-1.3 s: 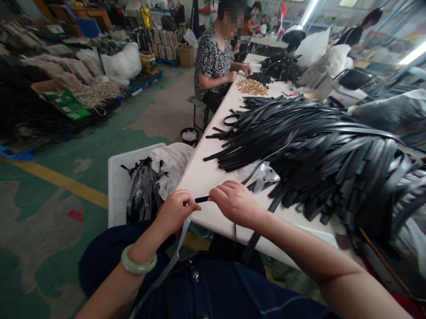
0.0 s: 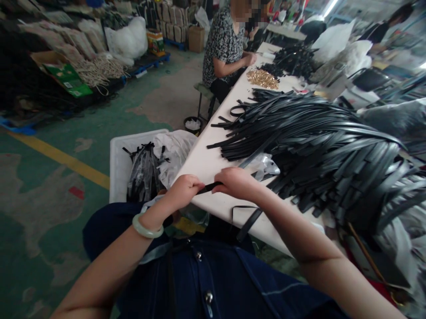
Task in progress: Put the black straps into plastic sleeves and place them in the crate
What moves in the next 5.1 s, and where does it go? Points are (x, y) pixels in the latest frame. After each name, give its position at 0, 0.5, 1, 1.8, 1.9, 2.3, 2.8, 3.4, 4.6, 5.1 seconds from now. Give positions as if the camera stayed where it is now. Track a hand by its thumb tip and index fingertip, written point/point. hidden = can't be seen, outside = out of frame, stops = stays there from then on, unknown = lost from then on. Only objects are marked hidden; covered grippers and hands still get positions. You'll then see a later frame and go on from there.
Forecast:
black strap: (223, 182) (217, 183) (211, 172) (207, 198) (204, 193) (199, 194) (200, 193) (179, 209) (122, 167) (152, 173)
clear plastic sleeve: (162, 246) (190, 202) (189, 205) (188, 209) (185, 202) (188, 201) (191, 204) (166, 219) (118, 169) (151, 176)
right hand: (213, 188)/(220, 186) (221, 184)/(227, 184) (222, 171)/(228, 172) (222, 192)/(225, 195) (227, 188)/(230, 190) (217, 185)/(217, 177) (233, 147)/(223, 157) (185, 205)/(191, 208) (129, 110)/(146, 118) (255, 174)/(255, 183)

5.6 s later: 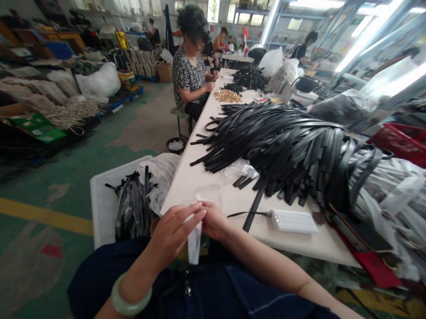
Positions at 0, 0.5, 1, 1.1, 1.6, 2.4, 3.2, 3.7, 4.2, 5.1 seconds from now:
black strap: hidden hidden hidden hidden (213, 164) (228, 177) (224, 182) (222, 211) (203, 209) (174, 213)
clear plastic sleeve: (196, 229) (192, 236) (188, 223) (184, 209) (176, 228) (178, 227) (182, 234) (144, 241) (145, 219) (163, 216)
left hand: (190, 225)/(205, 215) (180, 232)/(189, 228) (185, 231)/(193, 232) (178, 228)/(181, 231) (166, 223)/(159, 232) (173, 219)/(170, 226) (180, 224)/(185, 229) (175, 229)/(181, 230) (190, 215)/(192, 219) (196, 212)/(199, 218)
right hand: (191, 206)/(195, 210) (183, 221)/(188, 225) (179, 215)/(182, 227) (188, 200)/(193, 208) (213, 166)/(211, 166) (191, 208)/(193, 209) (200, 219)/(206, 214) (203, 221)/(211, 217) (209, 212)/(217, 209) (215, 205)/(217, 203)

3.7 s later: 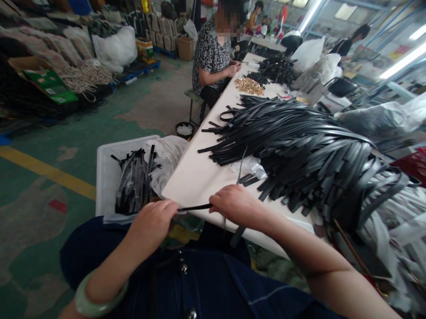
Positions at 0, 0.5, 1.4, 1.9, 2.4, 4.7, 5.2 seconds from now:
black strap: (226, 204) (207, 199) (177, 196) (188, 222) (218, 179) (132, 159) hidden
clear plastic sleeve: (143, 217) (146, 197) (165, 197) (187, 231) (200, 188) (131, 164) hidden
clear plastic sleeve: hidden hidden hidden hidden hidden (246, 165) (210, 191)
left hand: (175, 212)/(180, 213) (192, 201)/(194, 205) (198, 199)/(201, 206) (207, 183)/(207, 195) (172, 209)/(174, 216) (142, 188)/(143, 185) (201, 206)/(209, 203)
right hand: (205, 210)/(213, 208) (212, 203)/(220, 201) (221, 197)/(221, 195) (202, 184)/(192, 181) (261, 152)/(250, 156) (245, 172)/(247, 171) (200, 211)/(201, 208)

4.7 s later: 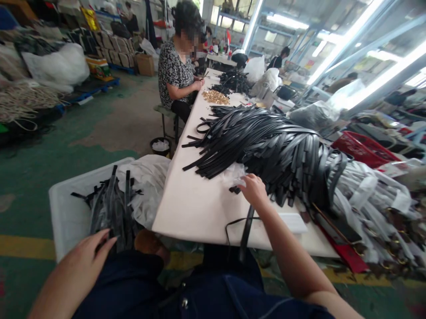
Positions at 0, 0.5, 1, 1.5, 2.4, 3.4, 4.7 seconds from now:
black strap: hidden hidden hidden hidden hidden (208, 162) (237, 196)
clear plastic sleeve: (236, 176) (210, 213) (220, 197) (207, 211) (168, 256) (169, 249) (182, 257)
clear plastic sleeve: hidden (223, 210) (196, 199) (208, 176) (195, 212) stops
left hand: (129, 235)/(129, 229) (205, 234)/(211, 228) (194, 206)/(192, 206) (214, 192)/(212, 181) (141, 273)/(142, 283) (178, 233)/(175, 239) (191, 239)/(186, 247)
right hand: (237, 184)/(238, 182) (206, 241)/(205, 236) (245, 196)/(243, 195) unknown

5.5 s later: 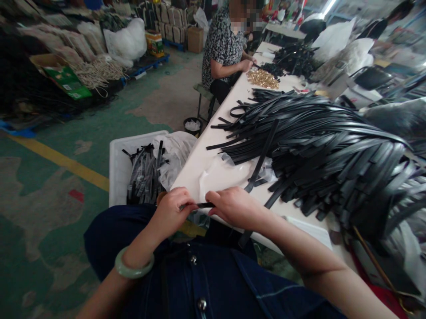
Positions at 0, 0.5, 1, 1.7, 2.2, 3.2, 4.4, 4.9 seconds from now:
black strap: (249, 187) (240, 187) (222, 195) (212, 191) (207, 194) (175, 199) (136, 162) hidden
clear plastic sleeve: (190, 215) (186, 204) (184, 201) (188, 195) (195, 198) (172, 204) (135, 167) hidden
left hand: (196, 205)/(195, 209) (195, 195)/(198, 202) (200, 191)/(202, 198) (205, 186)/(207, 193) (208, 186)/(206, 194) (168, 202)/(169, 206) unknown
right hand: (212, 209)/(216, 202) (214, 202)/(221, 200) (215, 200)/(224, 196) (220, 195)/(228, 194) (217, 191)/(216, 187) (184, 201)/(191, 202) (189, 145)/(192, 136) (229, 173)/(228, 171)

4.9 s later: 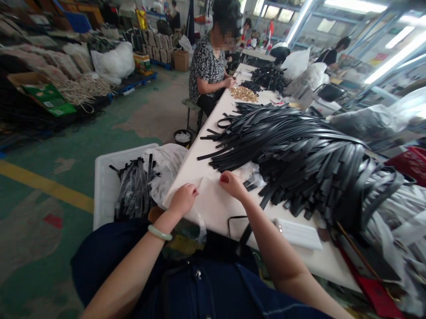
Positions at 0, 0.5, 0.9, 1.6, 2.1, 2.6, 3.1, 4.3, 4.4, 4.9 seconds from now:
clear plastic sleeve: (204, 188) (187, 202) (213, 198) (157, 206) (148, 205) (152, 219) (168, 217) (182, 188) (183, 193) (200, 205)
black strap: hidden hidden (228, 149) (213, 154) (219, 178) (219, 187) (218, 195) (214, 194) (211, 192) (211, 198)
left hand: (197, 194)/(197, 196) (157, 206)/(156, 203) (205, 206)/(203, 208) (175, 205)/(172, 210) (169, 205)/(167, 213) (178, 213)/(178, 217) (192, 210)/(193, 212) (203, 200)/(204, 202) (200, 199)/(202, 201) (208, 197)/(210, 197)
right hand: (221, 182)/(220, 180) (208, 202)/(209, 205) (209, 205)/(204, 202) (202, 160)/(203, 157) (186, 203)/(188, 204) (189, 215)/(191, 213) (208, 206)/(214, 206) (220, 195)/(222, 197) (227, 193)/(226, 189) (229, 181)/(223, 186)

